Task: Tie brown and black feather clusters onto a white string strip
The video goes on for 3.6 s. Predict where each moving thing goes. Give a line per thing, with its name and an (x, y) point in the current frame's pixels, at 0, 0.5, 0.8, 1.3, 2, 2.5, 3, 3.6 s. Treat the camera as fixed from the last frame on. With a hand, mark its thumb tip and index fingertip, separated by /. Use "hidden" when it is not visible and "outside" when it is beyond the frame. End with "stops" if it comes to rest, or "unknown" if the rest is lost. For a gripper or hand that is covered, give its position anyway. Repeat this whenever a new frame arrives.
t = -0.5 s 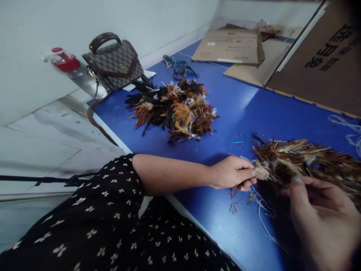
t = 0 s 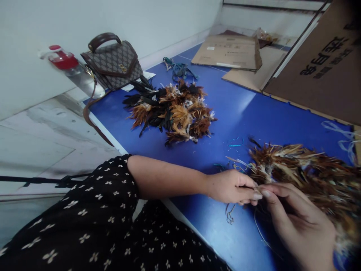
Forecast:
white string with pale feather tuft: (257, 193) (247, 158) (247, 156) (258, 185) (257, 177) (257, 179) (258, 178) (255, 175)
left hand: (265, 204)/(256, 203) (254, 159)/(253, 167) (253, 158)/(254, 166) (255, 184)/(260, 192) (260, 183)/(258, 183) (262, 187)/(262, 188) (266, 189)/(261, 186) (252, 179)/(249, 186)
right hand: (263, 193)/(260, 192) (279, 187)/(283, 180) (276, 188)/(276, 183) (267, 195)/(266, 188) (281, 192)/(280, 176) (273, 192)/(275, 181) (265, 193)/(264, 186) (263, 194)/(265, 189)

